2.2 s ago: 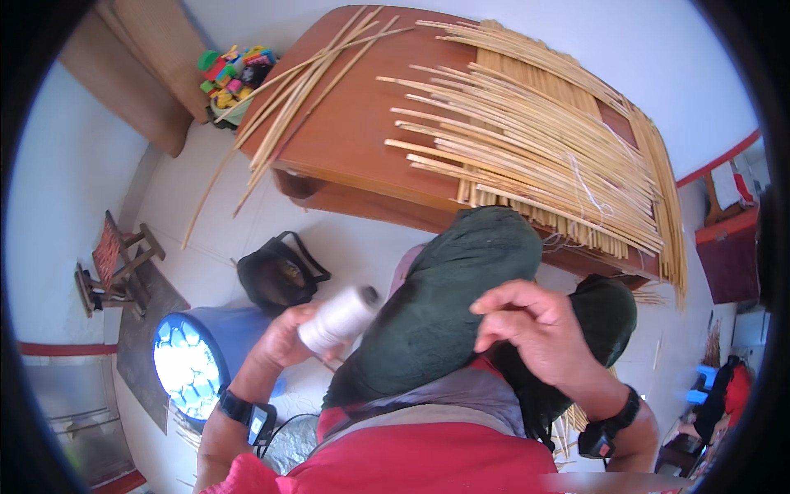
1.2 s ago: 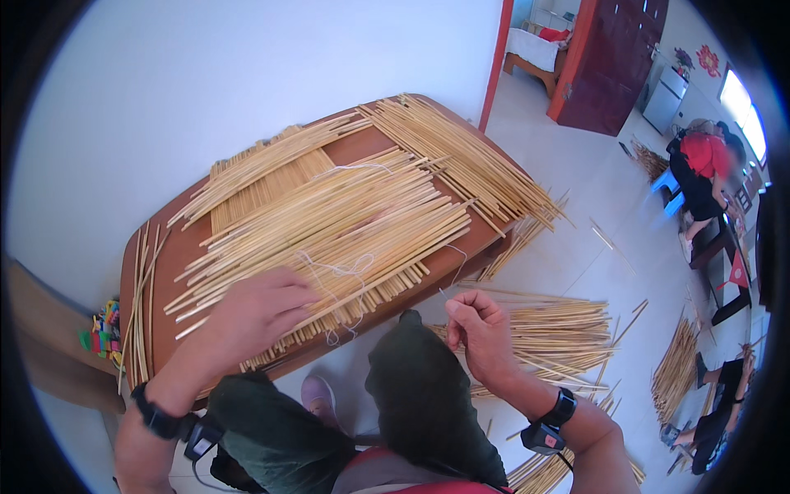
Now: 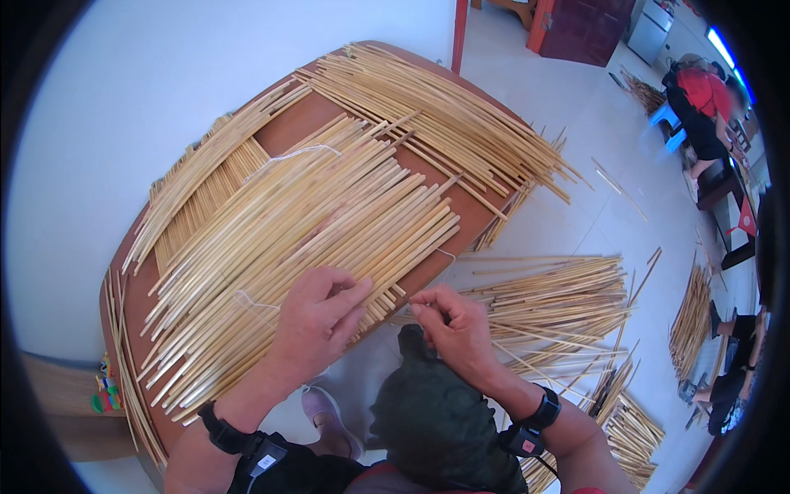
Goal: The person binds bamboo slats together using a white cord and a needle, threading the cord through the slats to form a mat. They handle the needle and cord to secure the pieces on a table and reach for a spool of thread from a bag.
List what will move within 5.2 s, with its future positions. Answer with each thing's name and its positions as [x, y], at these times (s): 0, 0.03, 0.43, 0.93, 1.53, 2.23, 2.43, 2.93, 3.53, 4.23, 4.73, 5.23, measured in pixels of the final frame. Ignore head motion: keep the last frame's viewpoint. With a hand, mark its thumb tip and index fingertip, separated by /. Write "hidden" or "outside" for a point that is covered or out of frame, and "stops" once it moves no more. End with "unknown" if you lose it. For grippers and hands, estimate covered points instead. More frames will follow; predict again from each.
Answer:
metal needle: [405, 308] [405, 308] [406, 305] [406, 304] [404, 302] [399, 293] [406, 305] [407, 310] [404, 302] [400, 284] [400, 289] [400, 295]
right hand: [414, 307]/[412, 304] [414, 308]/[412, 304] [415, 306]/[414, 304] [415, 306]/[413, 304] [412, 303]/[412, 302] [406, 291]/[412, 292] [414, 311]/[418, 309] [416, 316]/[419, 315] [410, 305]/[413, 307] [410, 293]/[413, 294] [433, 296]/[439, 290] [410, 297]/[417, 297]

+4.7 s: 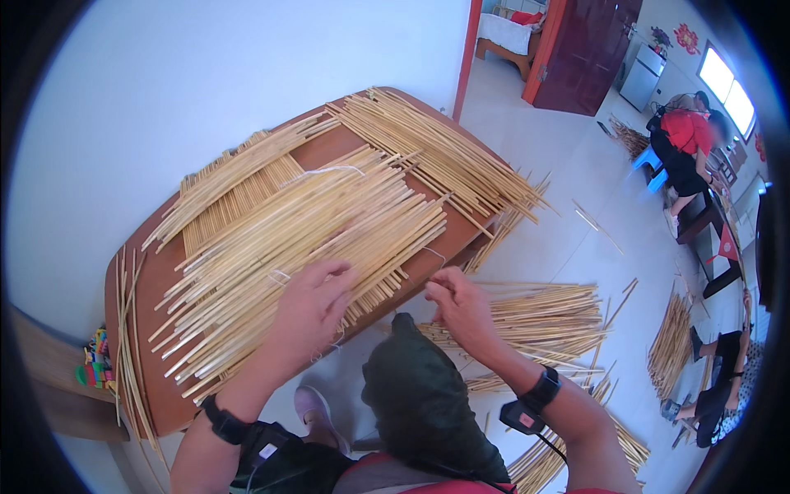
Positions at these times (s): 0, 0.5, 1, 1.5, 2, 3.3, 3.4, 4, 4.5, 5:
metal needle: [401, 286] [401, 290] [409, 290] [407, 286] [401, 278] hidden hidden [268, 261] [280, 262] [276, 266]
white cord: [281, 277] [291, 280] [297, 283] [297, 283] [297, 279] [301, 285] [301, 285] [301, 285] [338, 293] [333, 293]
partly bound bamboo slat mat: [302, 261] [315, 256] [326, 248] [325, 245] [318, 247] [274, 280] [276, 281] [264, 280] stops
left hand: [346, 298]/[354, 272] [378, 288]/[385, 267] [384, 295]/[392, 272] [377, 294]/[391, 272] [377, 288]/[390, 266] [279, 365]/[248, 320] [276, 367]/[248, 321] [283, 323]/[259, 282] [288, 315]/[263, 281] [279, 307]/[265, 280]
right hand: [429, 286]/[433, 284] [411, 289]/[416, 290] [417, 291]/[418, 290] [413, 286]/[417, 287] [406, 276]/[411, 275] [324, 274]/[330, 227] [327, 283]/[335, 235] [309, 277]/[307, 252] [284, 266]/[294, 270] [279, 263]/[294, 273]

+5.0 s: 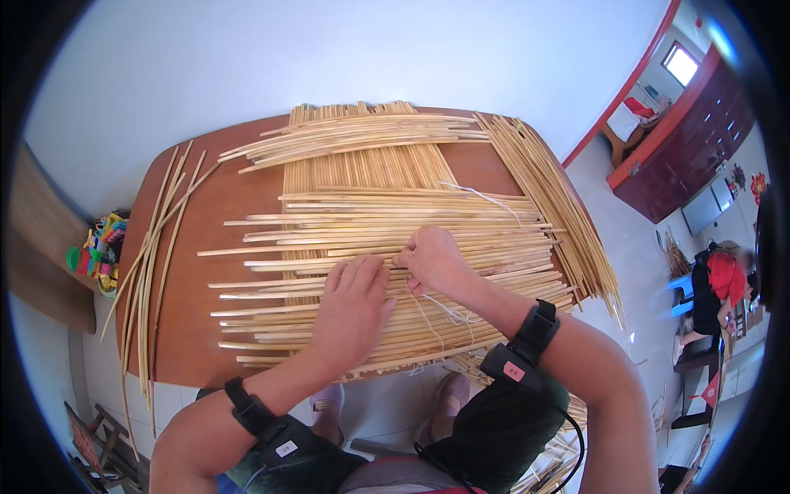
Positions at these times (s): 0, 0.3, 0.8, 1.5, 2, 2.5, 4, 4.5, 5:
white cord: [442, 309] [443, 309] [430, 296] [425, 245] [418, 258] [457, 209] [425, 250] [429, 248] [465, 231]
left hand: [390, 304]/[386, 270] [390, 306]/[394, 277] [394, 311]/[399, 278] [400, 316]/[400, 281] [400, 316]/[400, 279] [400, 316]/[400, 280] [403, 326]/[403, 283] [408, 345]/[400, 286] [397, 344]/[389, 285]
right hand: [398, 255]/[409, 272] [402, 257]/[417, 267] [398, 230]/[399, 238] [466, 135]/[458, 136] [425, 249]/[426, 245] [512, 124]/[511, 112] [416, 197]/[419, 202] [427, 196]/[430, 203] [433, 273]/[427, 271]

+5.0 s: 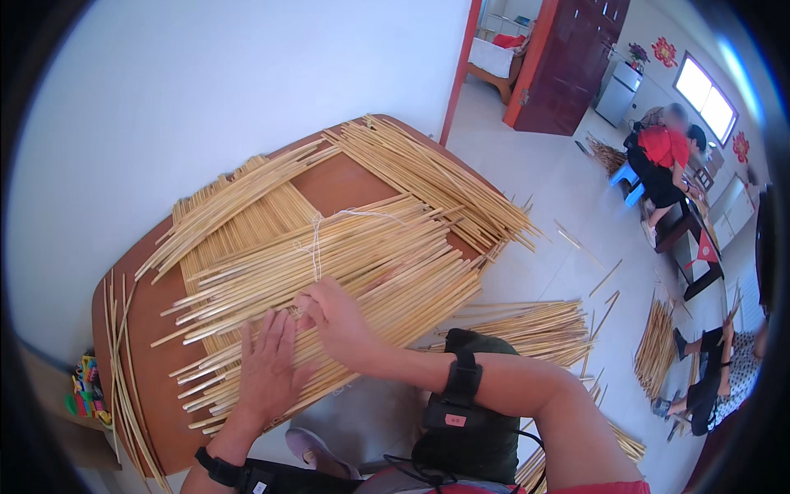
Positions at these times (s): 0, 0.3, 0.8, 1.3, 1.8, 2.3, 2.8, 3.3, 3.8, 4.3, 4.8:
white cord: [316, 249] [326, 245] [329, 256] [323, 257] [324, 251] [308, 264] stops
partly bound bamboo slat mat: [331, 300] [331, 300] [331, 300] [322, 318] [325, 322] [316, 329] stops
left hand: [316, 366]/[288, 320] [313, 368]/[285, 322] [269, 332]/[264, 307] [276, 321]/[272, 307] [282, 328]/[278, 315] [264, 338]/[261, 329] [267, 334]/[264, 328] [276, 335]/[272, 324] [277, 333]/[272, 321] stops
right hand: [299, 298]/[297, 297] [295, 328]/[283, 305] [331, 248]/[322, 238] [332, 263]/[330, 247] [320, 287]/[324, 289] [294, 303]/[300, 307] [296, 297]/[302, 304] [296, 295]/[298, 302] [296, 327]/[307, 324] stops

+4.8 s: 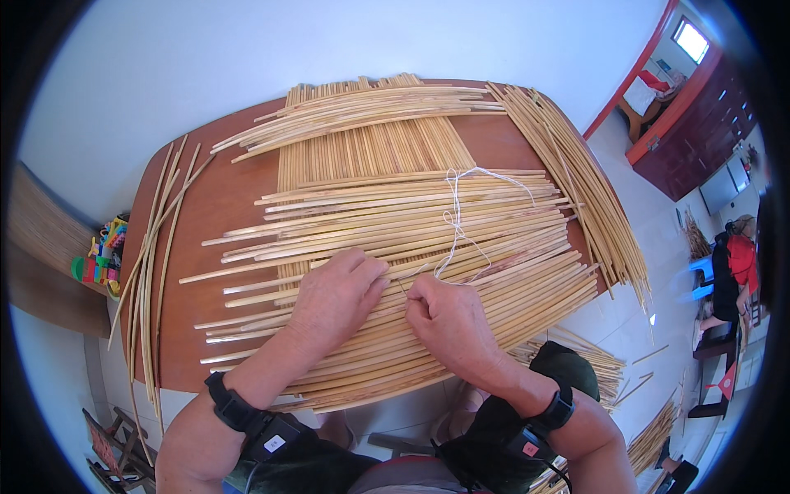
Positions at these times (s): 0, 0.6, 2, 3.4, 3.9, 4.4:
white cord: [456, 228] [455, 228] [456, 220] [455, 275] [462, 229] [426, 213]
left hand: [382, 286]/[380, 271] [381, 282]/[380, 269] [384, 279]/[379, 266] [399, 288]/[395, 276] stops
right hand: [411, 301]/[419, 303] [409, 298]/[419, 301] [408, 279]/[405, 283] [382, 146]/[392, 159] [402, 259]/[410, 257] [446, 115]/[451, 122]

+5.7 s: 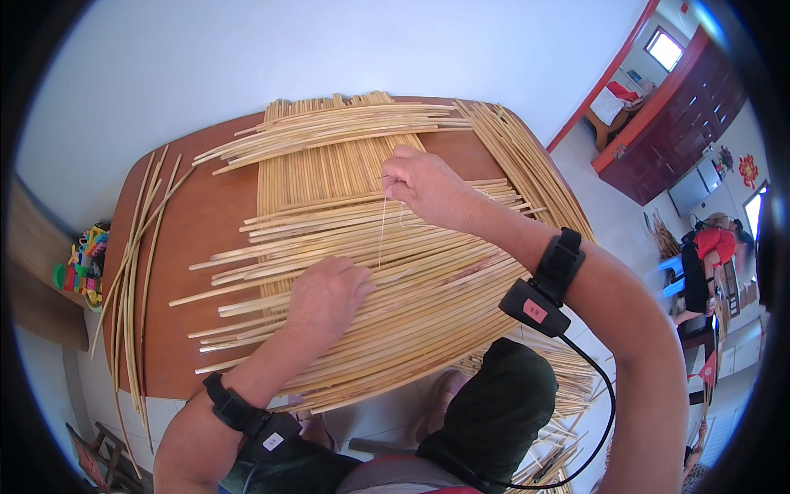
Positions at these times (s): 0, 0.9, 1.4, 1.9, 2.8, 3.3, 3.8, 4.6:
metal needle: hidden [467, 98] hidden hidden [391, 284] [386, 288] stops
white cord: [383, 225] [420, 184] [446, 191] [463, 228] [451, 237] stops
left hand: [370, 290]/[362, 282] [389, 321]/[378, 270] [385, 321]/[371, 272] [357, 280]/[357, 266] stops
right hand: [388, 190]/[392, 191] [449, 107]/[443, 110] [505, 135]/[497, 144] [491, 255]/[484, 254] [400, 289]/[408, 292] [391, 300]/[396, 303] stops

